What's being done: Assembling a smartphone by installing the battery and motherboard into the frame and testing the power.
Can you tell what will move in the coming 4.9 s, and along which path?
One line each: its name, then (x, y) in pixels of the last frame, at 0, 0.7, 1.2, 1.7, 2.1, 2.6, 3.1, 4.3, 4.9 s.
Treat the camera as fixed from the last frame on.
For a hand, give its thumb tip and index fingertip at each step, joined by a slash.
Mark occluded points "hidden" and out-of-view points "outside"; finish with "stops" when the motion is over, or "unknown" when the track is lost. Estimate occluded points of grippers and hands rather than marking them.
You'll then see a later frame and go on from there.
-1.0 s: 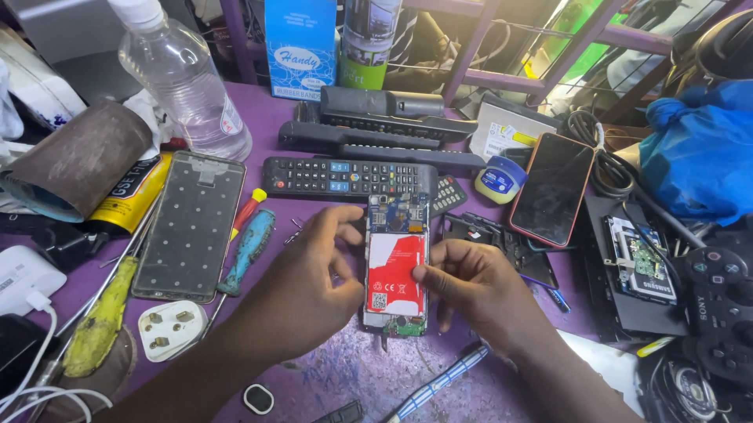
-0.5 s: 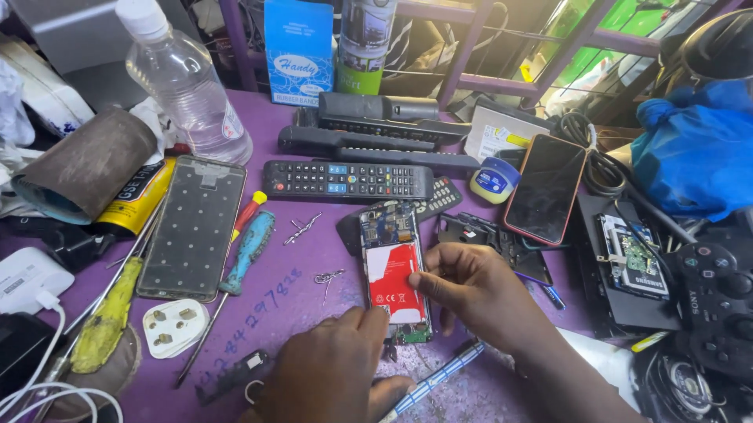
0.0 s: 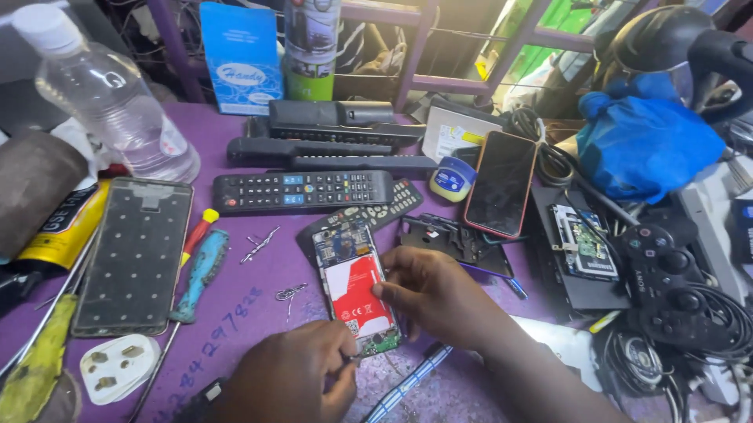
opened smartphone with red battery: (356, 289) (344, 294) (336, 291) stops
left hand: (347, 372)/(348, 358) (364, 397)/(359, 362) (364, 373)/(360, 364) (359, 370)/(352, 360) (359, 373)/(353, 359) (354, 374)/(352, 359) (359, 376)/(354, 358) (361, 368)/(354, 354) (361, 355)/(350, 353)
right hand: (369, 290)/(366, 286) (375, 300)/(367, 259) (374, 302)/(366, 264) (374, 302)/(369, 273) (373, 301)/(371, 276) (374, 304)/(369, 278) (376, 309)/(368, 278) (375, 308)/(368, 280) (368, 358)/(361, 348)

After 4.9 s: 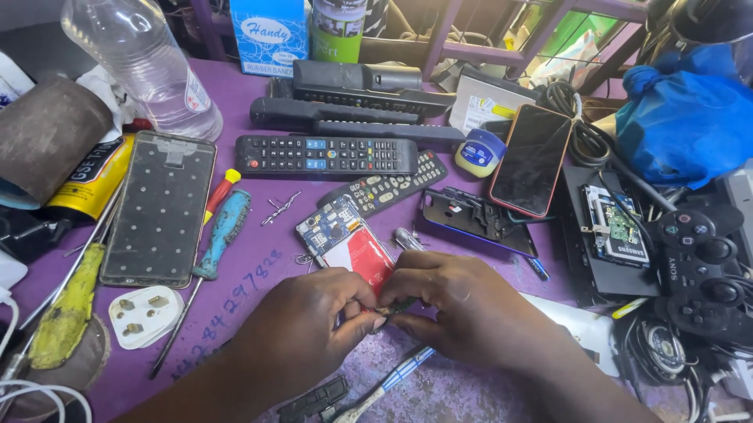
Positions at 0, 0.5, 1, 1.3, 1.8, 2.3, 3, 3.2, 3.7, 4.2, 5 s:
opened smartphone with red battery: (355, 256) (354, 256) (354, 256) (354, 256) (354, 255) (355, 256) (357, 261) (361, 269) (355, 274) (345, 257) (346, 254)
left hand: (378, 321)/(367, 318) (375, 328)/(369, 322) (365, 328)/(364, 320) (363, 324)/(365, 319) (367, 323)/(364, 320) (370, 323)/(367, 323) (358, 330)/(364, 317) (344, 295)/(367, 248) (360, 314)/(343, 204) (328, 288)/(341, 204) (326, 297)/(349, 205)
right hand: (386, 324)/(379, 314) (384, 318)/(382, 317) (380, 321)/(376, 323) (384, 320)/(382, 325) (377, 327)/(379, 324) (382, 320)/(389, 325) (403, 272)/(400, 270) (381, 279)/(374, 257) (373, 299)/(347, 284) (359, 298)/(345, 288) (343, 310)/(347, 307)

